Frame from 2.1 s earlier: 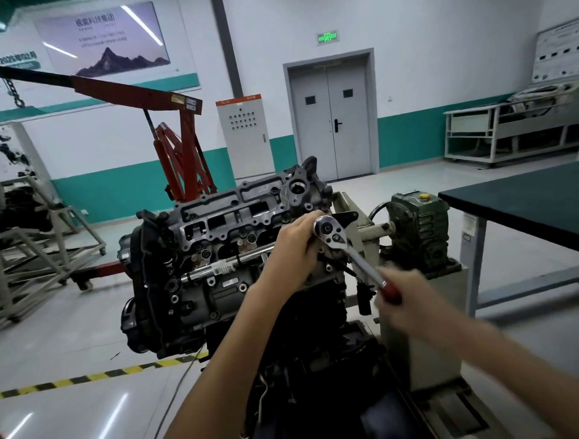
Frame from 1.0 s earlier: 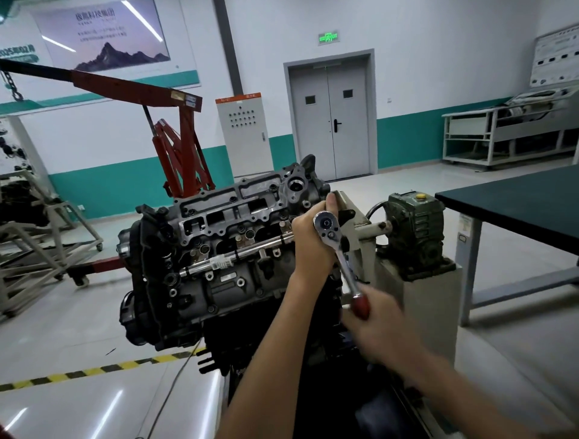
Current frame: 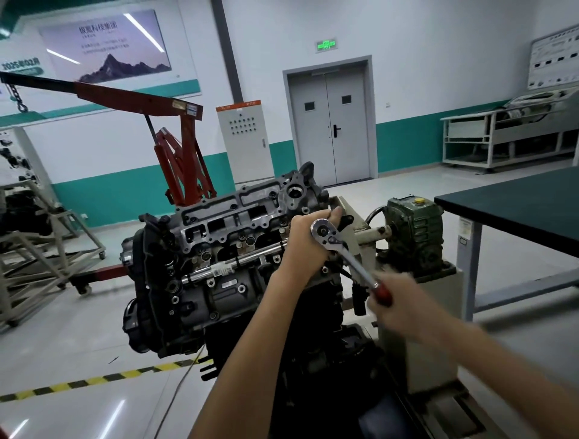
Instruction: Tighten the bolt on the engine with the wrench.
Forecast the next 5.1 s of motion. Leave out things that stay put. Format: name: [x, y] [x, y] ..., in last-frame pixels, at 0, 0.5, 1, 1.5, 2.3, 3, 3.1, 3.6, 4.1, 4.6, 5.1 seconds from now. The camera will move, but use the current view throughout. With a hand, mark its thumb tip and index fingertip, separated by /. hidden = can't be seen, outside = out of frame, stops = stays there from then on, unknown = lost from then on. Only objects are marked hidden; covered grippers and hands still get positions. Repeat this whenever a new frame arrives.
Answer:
chrome ratchet wrench with red handle: [355, 264] [324, 280] [352, 263] [367, 241] [353, 264] [344, 272] [331, 275] [354, 263] [361, 241] [339, 270] [338, 272]
left hand: [337, 208]/[324, 240] [326, 203]/[322, 236] [328, 204]/[322, 237] [340, 209]/[325, 234] [332, 204]/[325, 236] [336, 203]/[330, 232] [333, 201]/[328, 230] [331, 203]/[326, 234] [337, 208]/[322, 235] [333, 204]/[323, 235] [330, 200]/[323, 235]
right hand: [369, 298]/[367, 300] [306, 326]/[306, 322] [363, 300]/[366, 295] [391, 261]/[386, 256] [359, 300]/[358, 288] [337, 314]/[338, 307] [314, 321]/[317, 320] [360, 301]/[360, 293] [386, 264]/[384, 265] [339, 321]/[344, 321] [335, 321]/[341, 322]

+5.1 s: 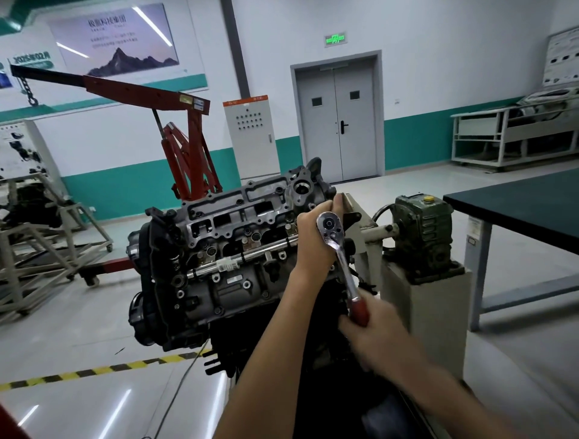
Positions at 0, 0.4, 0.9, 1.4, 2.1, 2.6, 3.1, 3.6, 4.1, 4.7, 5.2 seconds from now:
chrome ratchet wrench with red handle: [346, 270] [380, 235] [340, 273] [347, 270] [349, 270] [369, 250] [372, 247] [342, 272] [353, 269] [370, 249] [371, 253]
left hand: [338, 197]/[331, 231] [352, 208]/[339, 232] [339, 200]/[330, 232] [337, 199]/[333, 230] [337, 197]/[333, 229] [344, 204]/[331, 233] [349, 211]/[333, 232] [336, 199]/[331, 228] [340, 202]/[332, 229] [342, 200]/[333, 232] [348, 208]/[334, 231]
right hand: [341, 319]/[348, 320] [407, 258]/[398, 259] [335, 323]/[338, 324] [343, 314]/[348, 310] [342, 317]/[344, 314] [386, 282]/[382, 277] [393, 281]/[388, 275] [335, 316]/[334, 315] [352, 314]/[356, 309] [390, 280]/[384, 276] [389, 288]/[381, 286]

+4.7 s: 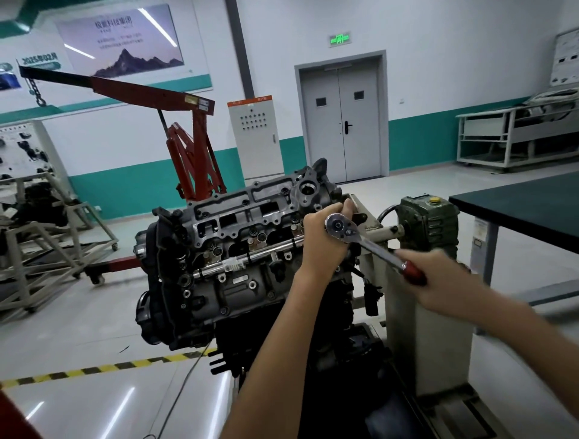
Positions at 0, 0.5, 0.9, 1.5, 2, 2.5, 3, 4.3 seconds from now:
chrome ratchet wrench with red handle: [377, 251] [378, 255] [341, 280] [352, 275] [377, 239] [358, 267] [343, 278] [355, 272]
left hand: [349, 202]/[340, 234] [355, 210]/[341, 233] [347, 203]/[335, 235] [350, 204]/[335, 236] [348, 209]/[333, 239] [344, 207]/[328, 237] [345, 200]/[336, 232] [347, 201]/[339, 232]
right hand: [397, 282]/[392, 278] [396, 290]/[388, 288] [316, 329]/[321, 328] [343, 324]/[345, 321] [407, 259]/[400, 251] [372, 312]/[369, 310] [324, 330]/[326, 328] [347, 321]/[349, 314]

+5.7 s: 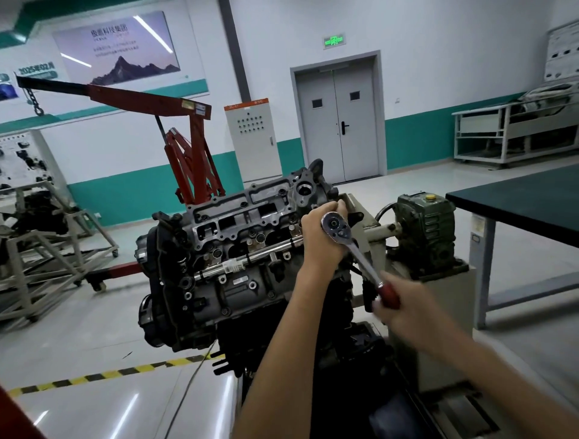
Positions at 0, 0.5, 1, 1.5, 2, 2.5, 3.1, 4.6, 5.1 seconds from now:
chrome ratchet wrench with red handle: [363, 262] [377, 240] [353, 269] [351, 272] [373, 238] [362, 263] [337, 274] [343, 273] [358, 268]
left hand: [340, 202]/[336, 231] [349, 212]/[334, 232] [344, 206]/[336, 234] [343, 203]/[338, 231] [343, 210]/[333, 234] [339, 205]/[335, 232] [335, 203]/[333, 229] [340, 203]/[336, 231] [341, 204]/[339, 231]
right hand: [373, 306]/[372, 300] [402, 262]/[400, 257] [355, 317]/[357, 315] [340, 317]/[345, 315] [403, 262]/[395, 255] [372, 307]/[370, 302] [321, 324]/[319, 319] [335, 325]/[338, 322] [361, 312]/[367, 309]

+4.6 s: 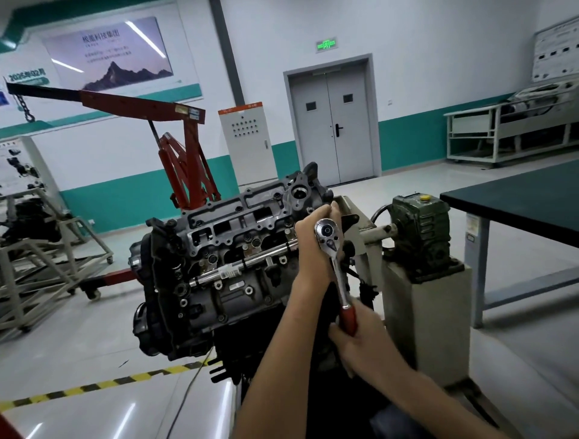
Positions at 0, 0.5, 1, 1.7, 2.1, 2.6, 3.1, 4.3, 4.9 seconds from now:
chrome ratchet wrench with red handle: [339, 277] [355, 271] [375, 241] [375, 241] [336, 277] [370, 254] [371, 255] [333, 281] [357, 273]
left hand: [335, 206]/[331, 235] [336, 207]/[334, 234] [346, 216]/[330, 239] [348, 215]/[331, 236] [331, 205]/[329, 231] [340, 206]/[336, 232] [346, 216]/[331, 237] [338, 218]/[337, 230] [345, 216]/[336, 229]
right hand: [333, 329]/[335, 327] [359, 315]/[364, 312] [405, 261]/[396, 250] [408, 264]/[396, 254] [318, 326]/[320, 321] [391, 283]/[387, 272] [393, 287]/[385, 283] [314, 330]/[315, 323] [354, 317]/[360, 311]

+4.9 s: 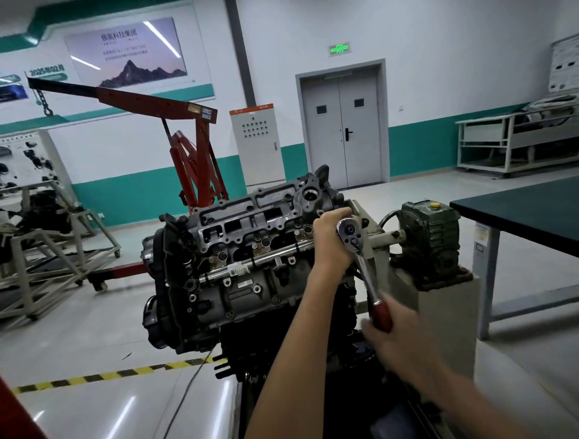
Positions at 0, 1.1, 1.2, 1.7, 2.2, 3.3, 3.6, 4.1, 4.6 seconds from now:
chrome ratchet wrench with red handle: [366, 276] [381, 255] [389, 240] [363, 271] [358, 275] [387, 246] [362, 275] [385, 244] [374, 266]
left hand: [356, 219]/[348, 232] [355, 231]/[345, 239] [359, 236]/[347, 243] [351, 220]/[340, 236] [354, 217]/[346, 231] [355, 234]/[352, 233] [347, 214]/[339, 237] [358, 223]/[347, 238] [353, 231]/[345, 239]
right hand: [362, 320]/[368, 314] [406, 289]/[399, 287] [420, 260]/[407, 247] [371, 320]/[368, 318] [347, 321]/[349, 314] [416, 267]/[406, 261] [367, 321]/[369, 316] [417, 262]/[409, 252] [390, 307]/[385, 302]

